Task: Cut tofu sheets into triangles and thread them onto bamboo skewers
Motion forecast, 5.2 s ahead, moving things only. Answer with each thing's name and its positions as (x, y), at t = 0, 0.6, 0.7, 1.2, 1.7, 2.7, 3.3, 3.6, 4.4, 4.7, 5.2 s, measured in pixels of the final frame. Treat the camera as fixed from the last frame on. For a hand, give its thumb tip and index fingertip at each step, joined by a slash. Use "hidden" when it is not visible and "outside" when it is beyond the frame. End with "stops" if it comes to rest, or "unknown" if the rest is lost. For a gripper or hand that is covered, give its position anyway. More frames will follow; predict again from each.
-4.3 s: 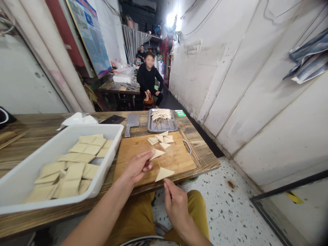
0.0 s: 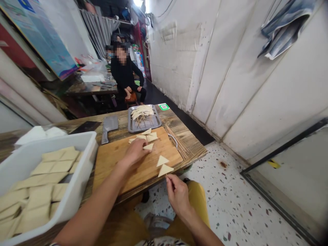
bamboo skewer: (165, 167) (165, 169) (165, 170) (155, 173) (147, 182) (148, 181) (148, 181) (147, 181) stops
tofu sheet triangle: (165, 170) (166, 172) (166, 172) (157, 176) (149, 185) (150, 186) (150, 185) (150, 185) stops
tofu sheet triangle: (162, 161) (163, 162) (162, 162) (152, 166) (143, 175) stops
tofu sheet triangle: (149, 147) (152, 148) (150, 148) (135, 159) (128, 159) (130, 158) (132, 158) (133, 158) (135, 160) (135, 161) (137, 163)
left hand: (150, 150)/(147, 147) (151, 150)/(153, 149) (151, 151)/(150, 149) (133, 159)/(133, 158) (126, 161)/(126, 160) (127, 161)/(127, 158) (128, 161)/(127, 160) (129, 162)/(128, 160) (130, 161)/(130, 159) (131, 162)/(131, 160) (132, 164)/(133, 162)
right hand: (169, 179)/(165, 179) (169, 185)/(164, 184) (169, 186)/(164, 184) (158, 192)/(153, 190) (149, 202)/(143, 202) (149, 204)/(143, 203) (149, 204)/(143, 204) (149, 204)/(143, 204) (149, 201)/(142, 201) (149, 200)/(142, 201) (149, 200)/(144, 200)

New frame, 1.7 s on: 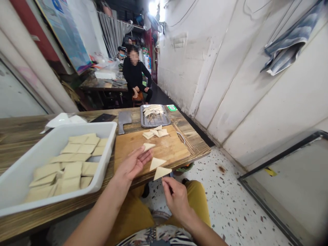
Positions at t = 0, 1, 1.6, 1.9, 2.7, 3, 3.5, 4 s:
tofu sheet triangle: (148, 146) (149, 146) (150, 146) (150, 147) (150, 150) (151, 150) (152, 152) (153, 153)
left hand: (145, 148)/(145, 147) (145, 148)/(146, 146) (147, 149)/(147, 147) (147, 150)/(147, 148) (149, 149)/(149, 147) (149, 149)/(149, 148) (150, 151)/(151, 150) (151, 151)/(153, 151)

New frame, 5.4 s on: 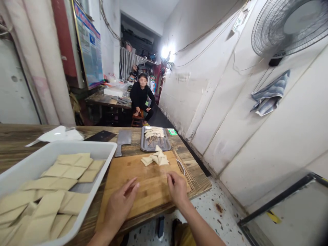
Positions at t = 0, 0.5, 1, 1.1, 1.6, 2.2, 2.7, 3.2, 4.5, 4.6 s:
bamboo skewer: (164, 164) (160, 135) (156, 138) (158, 137) (158, 137) hidden hidden hidden hidden hidden
tofu sheet triangle: (163, 161) (159, 133) (156, 134) (157, 134) (157, 134) hidden hidden hidden hidden hidden
tofu sheet triangle: (160, 155) (158, 129) (156, 131) (157, 131) (157, 131) hidden hidden hidden hidden hidden
tofu sheet triangle: (158, 149) (157, 126) (155, 129) (157, 128) (157, 128) hidden hidden hidden hidden hidden
bamboo skewer: hidden hidden hidden hidden hidden (187, 168) (168, 185) (159, 178) (154, 202) (154, 202)
tofu sheet triangle: (145, 161) (145, 161) (145, 161) (145, 161) (145, 161) (147, 161) (137, 165) (127, 172) (143, 176) (143, 175)
right hand: (170, 175)/(166, 177) (161, 137)/(163, 136) (159, 135)/(162, 133) (164, 138)/(166, 136) (189, 176)/(190, 178) (196, 174)/(194, 175) (180, 203)/(175, 200) (168, 192)/(168, 193) (163, 224)/(155, 221) (163, 224)/(155, 219)

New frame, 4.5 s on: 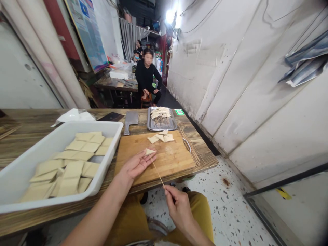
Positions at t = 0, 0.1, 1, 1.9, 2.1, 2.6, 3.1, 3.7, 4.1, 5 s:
bamboo skewer: (158, 174) (159, 173) (159, 175) (157, 169) (157, 170) (158, 170) (158, 168) (158, 171) (166, 161) (173, 162)
tofu sheet triangle: (149, 152) (149, 151) (150, 152) (152, 155) (153, 156) (154, 156) (158, 159) (156, 160) (166, 159) (173, 161)
tofu sheet triangle: (153, 139) (153, 139) (153, 139) (153, 139) (153, 139) (153, 139) (153, 139) (153, 139) (153, 139) (160, 138)
left hand: (147, 151)/(151, 147) (146, 150)/(151, 147) (148, 152)/(153, 148) (150, 154)/(151, 152) (151, 155)/(153, 153) (151, 154)/(155, 151) (154, 157)/(158, 154) (154, 158)/(156, 157) (157, 152)/(159, 151) (161, 138)/(160, 138)
right hand: (167, 191)/(160, 188) (167, 192)/(160, 187) (166, 190)/(160, 184) (163, 186)/(156, 181) (163, 185)/(156, 182) (163, 186)/(156, 181) (163, 185)/(157, 180) (165, 188)/(158, 189) (171, 177)/(165, 181) (177, 178)/(171, 181)

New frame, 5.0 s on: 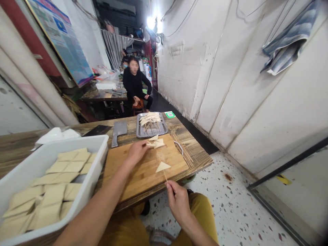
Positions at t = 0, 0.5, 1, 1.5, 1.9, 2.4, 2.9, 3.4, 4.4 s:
bamboo skewer: (163, 168) (149, 179) (149, 181) (149, 181) (148, 180) (149, 181) (150, 181) (149, 180) (157, 172)
tofu sheet triangle: (162, 167) (149, 178) (148, 180) (149, 180) (148, 179) (149, 181) (149, 181) (149, 179) (158, 167)
tofu sheet triangle: (149, 144) (140, 159) (138, 161) (139, 161) (140, 163) (139, 163) (140, 165) (141, 165) (152, 160)
left hand: (150, 145)/(150, 144) (139, 158)/(140, 156) (137, 158)/(139, 157) (139, 159)/(140, 158) (139, 161)/(142, 159) (137, 161)/(142, 158) (138, 163)/(143, 161) (139, 163)/(144, 159) (157, 166)/(158, 168)
right hand: (168, 184)/(163, 189) (159, 197)/(153, 202) (158, 199)/(152, 206) (158, 199)/(152, 207) (157, 198)/(152, 207) (159, 201)/(153, 207) (160, 201)/(153, 206) (159, 199)/(150, 197) (162, 186)/(156, 192)

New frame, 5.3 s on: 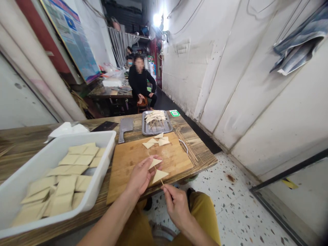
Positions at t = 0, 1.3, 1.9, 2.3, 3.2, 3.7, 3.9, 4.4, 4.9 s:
bamboo skewer: (159, 176) (173, 166) (152, 172) (150, 174) stops
tofu sheet triangle: (159, 176) (174, 169) (155, 177) stops
tofu sheet triangle: (155, 163) (170, 161) (151, 169) (148, 171) (148, 173) (149, 173) (149, 173) (149, 172) (150, 170)
tofu sheet triangle: (148, 144) (154, 139) (142, 152) (139, 156) (141, 157) (144, 158) (144, 157) stops
left hand: (155, 157)/(158, 157) (150, 140)/(152, 137) (141, 157)/(140, 146) (137, 154)/(140, 151) (140, 155)/(143, 153) (142, 156)/(144, 154) (143, 156)/(141, 157) stops
right hand: (166, 188)/(160, 196) (178, 181)/(172, 185) (162, 190)/(157, 197) (159, 192)/(154, 198) (160, 193)/(155, 200) (160, 193)/(155, 201) (160, 193)/(155, 202) (160, 193)/(155, 201) (159, 192)/(154, 199)

